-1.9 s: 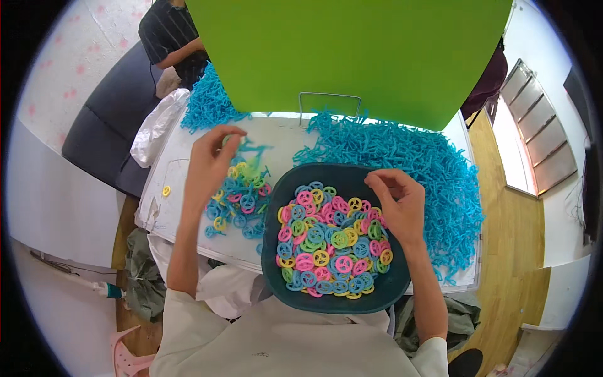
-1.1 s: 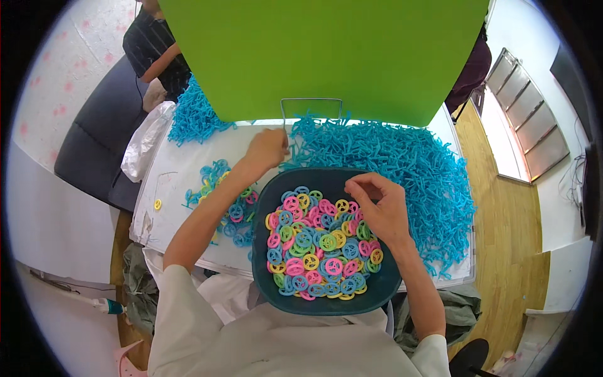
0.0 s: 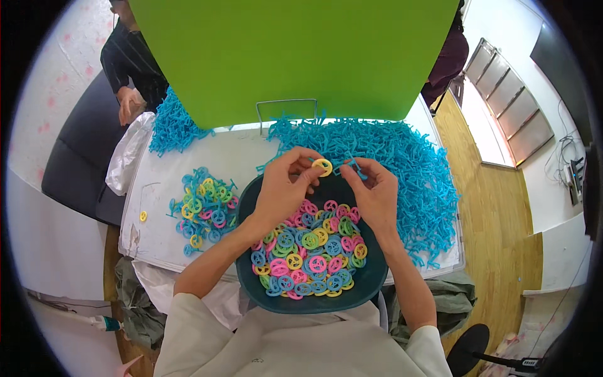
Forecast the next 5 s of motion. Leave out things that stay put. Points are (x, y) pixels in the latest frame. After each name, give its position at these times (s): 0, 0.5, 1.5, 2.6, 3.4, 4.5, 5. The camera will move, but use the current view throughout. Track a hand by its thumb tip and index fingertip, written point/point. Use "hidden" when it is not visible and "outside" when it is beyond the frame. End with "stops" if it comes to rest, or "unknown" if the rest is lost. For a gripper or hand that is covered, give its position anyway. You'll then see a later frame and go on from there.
blue plastic toy frame: (351, 167) (341, 173) (342, 180) (348, 166) (340, 179) (343, 175) (343, 181)
yellow plastic wheel: (322, 168) (319, 174) (330, 171) hidden hidden (343, 193) (338, 201)
yellow plastic wheel: hidden hidden hidden (331, 205) (318, 176) (323, 173) (325, 176)
left hand: (323, 174)/(319, 166) (319, 174)/(318, 173) (324, 172)/(331, 159) (330, 207)/(326, 201) (314, 168)/(317, 173) (311, 170)/(326, 161) (307, 173)/(327, 162)
right hand: (345, 171)/(347, 164) (333, 179)/(335, 173) (340, 174)/(341, 170) (349, 170)/(350, 163) (340, 181)/(340, 171) (337, 177)/(334, 175) (337, 178)/(331, 183)

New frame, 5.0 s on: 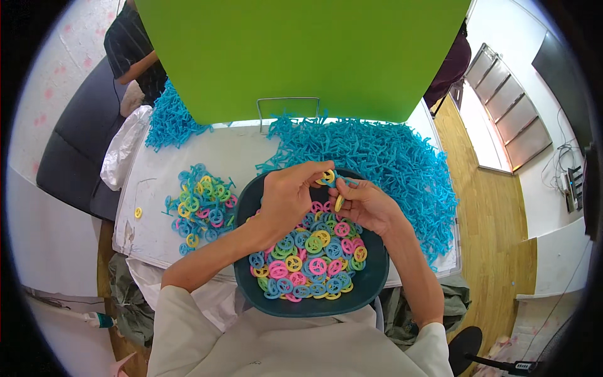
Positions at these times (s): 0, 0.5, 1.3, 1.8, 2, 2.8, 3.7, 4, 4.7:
blue plastic toy frame: (345, 182) (344, 176) (340, 168) (179, 175) (166, 218) hidden hidden hidden hidden
yellow plastic wheel: (339, 203) (341, 195) (346, 175) hidden hidden hidden hidden hidden hidden
yellow plastic wheel: (327, 177) (325, 172) (321, 170) (166, 174) (154, 215) hidden hidden hidden hidden
blue plastic toy frame: hidden hidden hidden hidden hidden (304, 144) (334, 172) (342, 168) (345, 167)
yellow plastic wheel: hidden hidden hidden hidden hidden hidden hidden (320, 241) (323, 167)
left hand: (309, 173)/(329, 163) (312, 172)/(325, 163) (318, 174)/(319, 160) (164, 170)/(171, 169) (155, 210)/(161, 208) (300, 150)/(301, 139) (326, 194)/(322, 188) (324, 242)/(324, 229) (325, 167)/(321, 163)
right hand: (338, 179)/(332, 184) (338, 173)/(331, 178) (342, 181)/(343, 165) (329, 183)/(325, 181) unknown

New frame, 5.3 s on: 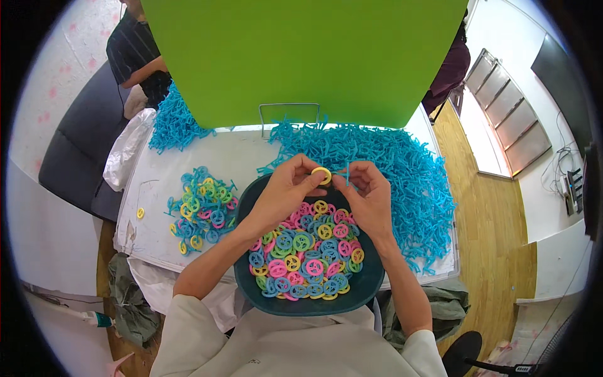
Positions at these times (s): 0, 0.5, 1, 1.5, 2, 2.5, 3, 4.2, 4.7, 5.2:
blue plastic toy frame: (345, 174) (339, 181) (339, 181) (337, 191) (316, 182) (347, 171) (342, 179) (344, 173) (313, 167) (179, 197)
yellow plastic wheel: (321, 176) (317, 179) (324, 172) (327, 177) (318, 169) (346, 191) hidden (342, 192) (321, 182) hidden
yellow plastic wheel: hidden hidden hidden hidden hidden (325, 207) (319, 173) (324, 174) (292, 162) (174, 190)
left hand: (323, 171)/(324, 172) (322, 175)/(319, 176) (319, 170)/(322, 163) (321, 175)/(326, 168) (312, 165)/(317, 164) (321, 238)/(321, 230) (316, 174)/(319, 169) (315, 176)/(328, 160) (298, 168)/(305, 152) (168, 185)/(178, 186)
right hand: (335, 181)/(342, 167) (329, 188)/(330, 178) (336, 181)/(338, 173) (335, 181)/(337, 179) (326, 192)/(323, 178) (344, 177)/(346, 167) (338, 184)/(342, 176) (338, 178)/(340, 177) (329, 189)/(329, 182) (328, 185)/(323, 183)

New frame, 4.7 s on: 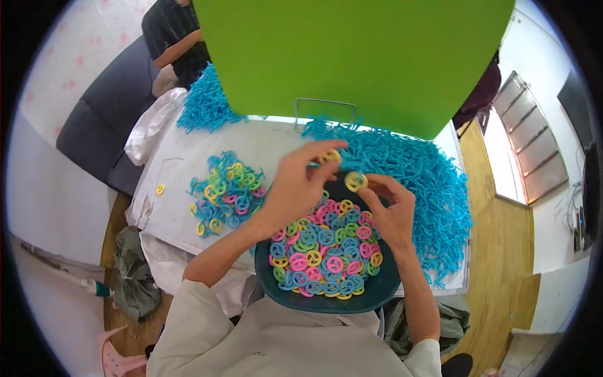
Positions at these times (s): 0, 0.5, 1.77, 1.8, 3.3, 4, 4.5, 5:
blue plastic toy frame: (350, 165) (204, 178) hidden hidden hidden hidden hidden hidden
yellow plastic wheel: (330, 157) (200, 170) hidden hidden hidden hidden hidden hidden
blue plastic toy frame: hidden hidden (355, 135) (354, 137) (356, 175) (383, 172) (386, 174) (377, 176)
left hand: (335, 164)/(344, 150) (195, 164)/(204, 167) (334, 124)/(351, 126) (335, 124)/(352, 128) (364, 147)/(370, 151) (370, 175)/(371, 176) (353, 170)/(353, 164) (356, 173)/(358, 171)
right hand: (361, 189)/(361, 182) (360, 185)/(356, 183) (379, 184)/(387, 154) (380, 184)/(386, 155) (365, 182)/(366, 171) (381, 177)/(387, 164) (387, 171)/(388, 169) (374, 177)/(376, 175)

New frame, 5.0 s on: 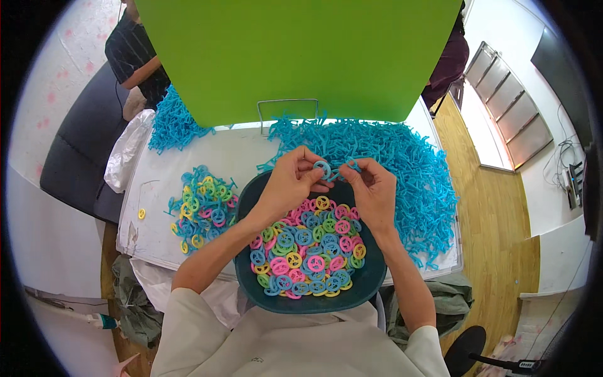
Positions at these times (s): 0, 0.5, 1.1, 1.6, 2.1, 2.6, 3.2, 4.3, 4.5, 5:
blue plastic toy frame: (345, 169) (340, 177) (344, 177) (342, 164) (351, 162) (359, 166) (357, 165) (344, 172) (343, 172) (339, 171)
light blue plastic wheel: (321, 171) (323, 168) (326, 170) (334, 178) (352, 180) (345, 191) hidden hidden hidden (342, 192)
light blue plastic wheel: hidden hidden hidden hidden hidden hidden (336, 194) (319, 173) stops
left hand: (323, 169)/(324, 166) (316, 165)/(332, 152) (319, 168)/(329, 157) (324, 168)/(328, 163) (336, 213)/(334, 208) (336, 198)/(333, 194) (336, 201)/(339, 191) (321, 171)/(316, 173) (320, 170)/(314, 169) (318, 165)/(323, 161)
right hand: (342, 170)/(344, 168) (333, 180)/(334, 173) (334, 179)/(336, 171) (341, 167)/(344, 157) (346, 162)/(346, 153) (349, 164)/(350, 161) (352, 162)/(352, 156) (335, 178)/(339, 162) stops

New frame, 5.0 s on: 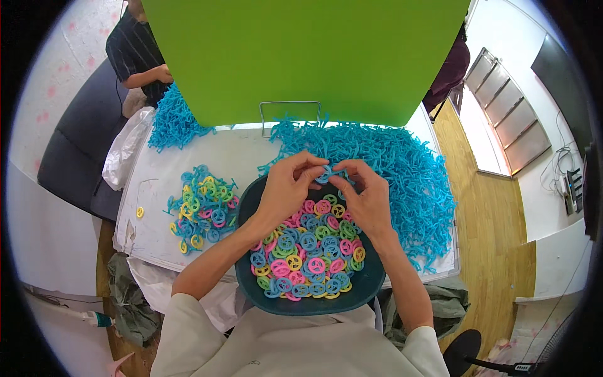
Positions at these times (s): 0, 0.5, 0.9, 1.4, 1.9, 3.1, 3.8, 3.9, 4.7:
blue plastic toy frame: hidden hidden hidden hidden hidden hidden (286, 130) (288, 133) (354, 168)
left hand: (319, 168)/(324, 164) (321, 167)/(329, 160) (323, 166)/(331, 158) (328, 166)/(333, 161) (323, 164)/(329, 159) (219, 153)/(224, 147) (283, 134)/(279, 132) (291, 132)/(285, 129) (319, 212)/(330, 204)
right hand: (334, 180)/(338, 164) (337, 174)/(338, 163) (340, 172)/(344, 170) (341, 173)/(344, 173) (339, 172)/(344, 176) (328, 183)/(326, 184) (340, 175)/(338, 172) (342, 173)/(342, 162) (348, 172)/(346, 163)

